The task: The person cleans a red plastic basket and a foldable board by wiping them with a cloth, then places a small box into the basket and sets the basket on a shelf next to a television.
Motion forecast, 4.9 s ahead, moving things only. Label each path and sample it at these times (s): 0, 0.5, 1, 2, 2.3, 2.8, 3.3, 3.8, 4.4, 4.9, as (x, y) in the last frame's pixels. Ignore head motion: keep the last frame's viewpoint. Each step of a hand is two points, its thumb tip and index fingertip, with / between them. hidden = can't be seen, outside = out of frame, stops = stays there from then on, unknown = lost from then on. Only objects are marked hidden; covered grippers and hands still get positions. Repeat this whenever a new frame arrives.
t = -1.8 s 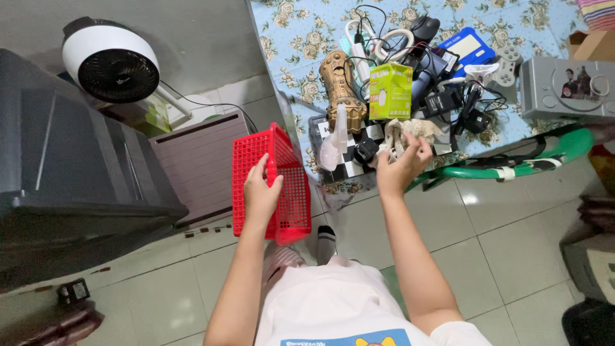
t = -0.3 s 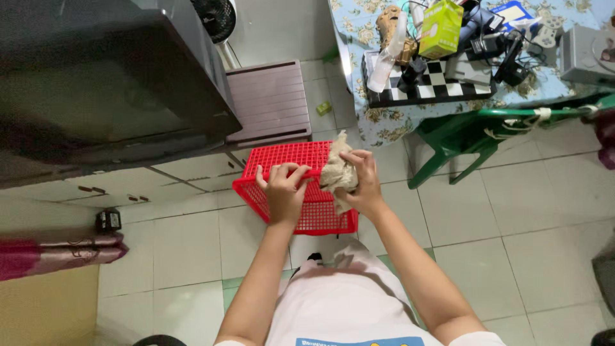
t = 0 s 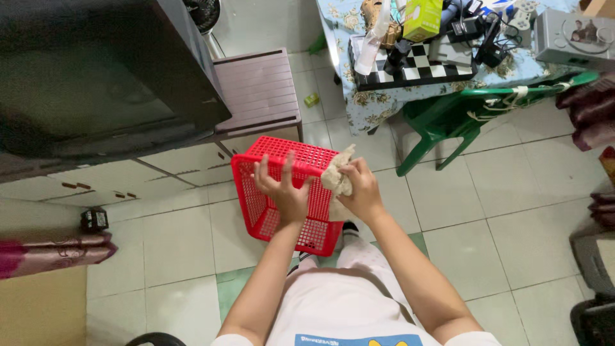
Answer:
red plastic basket: (290, 195) (317, 171) (324, 158) (342, 183) (341, 197) (335, 196) (332, 199) (325, 175) (332, 188) (328, 199)
beige cloth: (337, 173) (371, 191) (340, 182) (344, 193) (373, 169) (369, 172) (368, 144) (349, 186) (350, 164) (352, 162)
left hand: (313, 177)/(291, 156) (320, 171)/(324, 163) (311, 175)/(322, 166) (325, 187)/(331, 181) (337, 198)/(343, 197) (332, 200)/(334, 198) (344, 215)/(340, 204) (325, 192)/(322, 182) (338, 206)/(334, 193) (335, 209)/(335, 188)
right hand: (338, 196)/(341, 170) (371, 190)/(379, 177) (335, 189)/(324, 170) (347, 200)/(342, 176) (368, 160)/(367, 144) (376, 164)/(374, 159) (359, 140)/(359, 129) (336, 202)/(334, 186) (337, 180)/(335, 164) (335, 181)/(337, 169)

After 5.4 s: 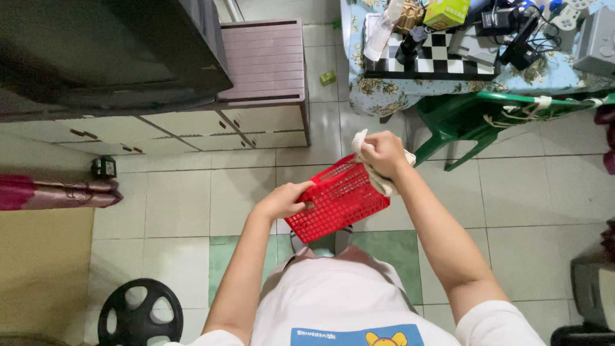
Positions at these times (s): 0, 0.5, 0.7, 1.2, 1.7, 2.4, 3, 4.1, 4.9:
red plastic basket: (336, 199) (326, 200) (334, 196) (331, 196) (325, 197) (330, 185) (330, 198) (348, 199) (341, 189)
beige cloth: (375, 161) (365, 160) (368, 156) (366, 160) (373, 175) (368, 151) (362, 153) (357, 173) (340, 164)
left hand: (306, 205)/(317, 188) (330, 179)/(322, 181) (322, 173)/(317, 174) (320, 174)/(317, 174) (323, 182)/(318, 183) (317, 182)/(310, 184) (303, 177)/(300, 183) (317, 175)/(313, 166) (312, 180)/(312, 178)
right hand: (362, 146)/(363, 147) (363, 145)/(355, 145) (364, 149)/(359, 143) (359, 165)/(362, 150) (367, 165)/(377, 161) (366, 141)/(374, 134) (351, 142)/(350, 134) (340, 160)/(357, 163) (325, 180)/(347, 161)

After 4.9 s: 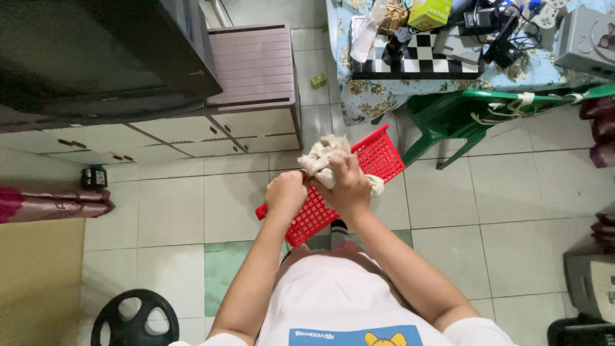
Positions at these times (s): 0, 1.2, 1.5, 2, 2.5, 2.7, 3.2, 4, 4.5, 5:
red plastic basket: (332, 186) (319, 180) (312, 177) (308, 182) (311, 184) (321, 187) (323, 193) (299, 206) (316, 191) (312, 199)
beige cloth: (331, 161) (337, 156) (322, 163) (310, 171) (371, 137) (320, 162) (388, 136) (339, 161) (376, 146) (331, 158)
left hand: (303, 179)/(303, 177) (299, 179)/(298, 170) (291, 182)/(292, 170) (284, 180)/(287, 172) (286, 181)/(287, 173) (294, 183)/(295, 179) (288, 182)/(293, 172) (331, 169)/(318, 164) (289, 164)/(282, 166) (309, 164)/(300, 170)
right hand: (316, 178)/(337, 159) (326, 172)/(333, 152) (320, 171)/(323, 153) (302, 188)/(305, 167) (367, 126)/(380, 119) (311, 169)/(317, 153) (383, 121)/(381, 121) (336, 146)/(340, 143) (374, 131)/(375, 130) (325, 166)/(330, 150)

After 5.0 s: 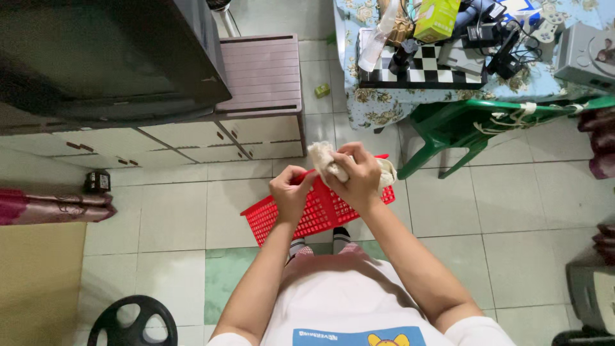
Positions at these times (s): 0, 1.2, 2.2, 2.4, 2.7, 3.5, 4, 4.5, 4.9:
red plastic basket: (319, 204) (313, 191) (304, 190) (304, 187) (302, 178) (304, 187) (307, 204) (323, 202) (320, 197)
beige cloth: (338, 163) (368, 175) (325, 190) (347, 166) (399, 154) (361, 152) (338, 170) (374, 167) (363, 166)
left hand: (316, 169)/(307, 175) (302, 169)/(294, 180) (297, 172)/(285, 183) (294, 174)/(282, 187) (274, 167)/(267, 181) (279, 173)/(272, 186) (303, 175)/(289, 187) (275, 177)/(269, 183) (350, 179)/(338, 174)
right hand: (332, 171)/(337, 156) (330, 167)/(335, 163) (313, 185)/(321, 175) (348, 145)/(356, 142) (406, 125)/(388, 129) (352, 157)/(365, 134) (337, 173)/(334, 150) (372, 155)/(365, 153) (360, 157)/(368, 157)

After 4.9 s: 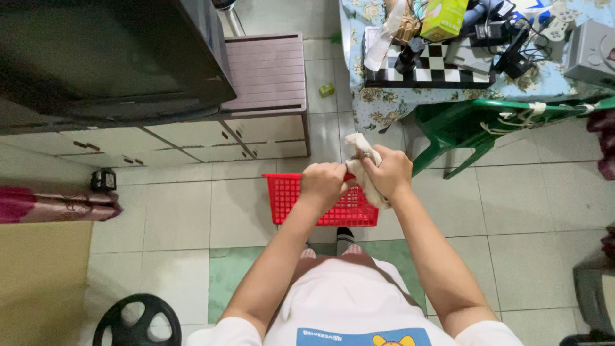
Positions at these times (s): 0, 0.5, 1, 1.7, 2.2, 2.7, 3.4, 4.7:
red plastic basket: (322, 200) (337, 196) (343, 189) (342, 182) (328, 187) (324, 193) (332, 187) (323, 171)
beige cloth: (365, 169) (383, 166) (347, 167) (327, 181) (312, 178) (391, 158) (375, 151) (355, 155)
left hand: (352, 183)/(340, 177) (323, 167)/(307, 172) (321, 159)/(311, 169) (302, 169)/(296, 183) (286, 176)/(283, 192) (271, 181)/(269, 198) (281, 173)/(281, 190) (241, 171)/(260, 175)
right hand: (362, 160)/(371, 160) (380, 157)/(374, 146) (344, 168)/(354, 157) (321, 199)/(329, 175) (309, 195)/(314, 174) (383, 145)/(397, 144) (373, 150)/(386, 141) (354, 154)/(364, 131)

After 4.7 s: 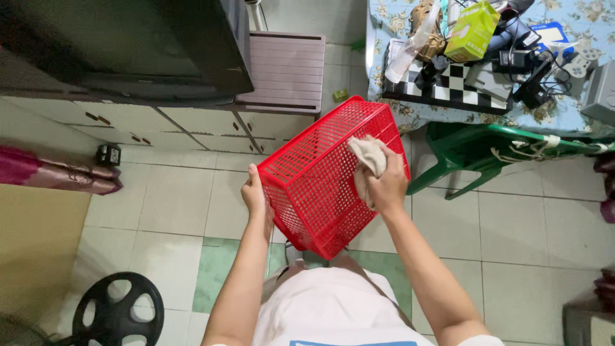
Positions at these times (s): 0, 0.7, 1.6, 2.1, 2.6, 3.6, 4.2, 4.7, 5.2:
red plastic basket: (332, 177) (341, 179) (363, 192) (368, 176) (350, 173) (338, 172) (347, 189) (355, 195) (357, 190)
beige cloth: (367, 165) (426, 150) (429, 162) (353, 172) (366, 169) (404, 170) (410, 157) (375, 166) (349, 179)
left hand: (250, 167)/(268, 173) (252, 154)/(267, 166) (324, 186)/(288, 158) (317, 178)/(284, 150) (317, 181)/(275, 164) (302, 187)/(264, 158) (304, 197)/(278, 158) (307, 199)/(283, 162) (304, 191)/(281, 158)
right hand: (366, 164)/(380, 143) (431, 141)/(434, 134) (431, 149)/(443, 153) (348, 195)/(354, 172) (357, 177)/(365, 154) (401, 169)/(405, 151) (410, 157)/(416, 142) (375, 173)/(379, 153) (343, 195)/(347, 174)

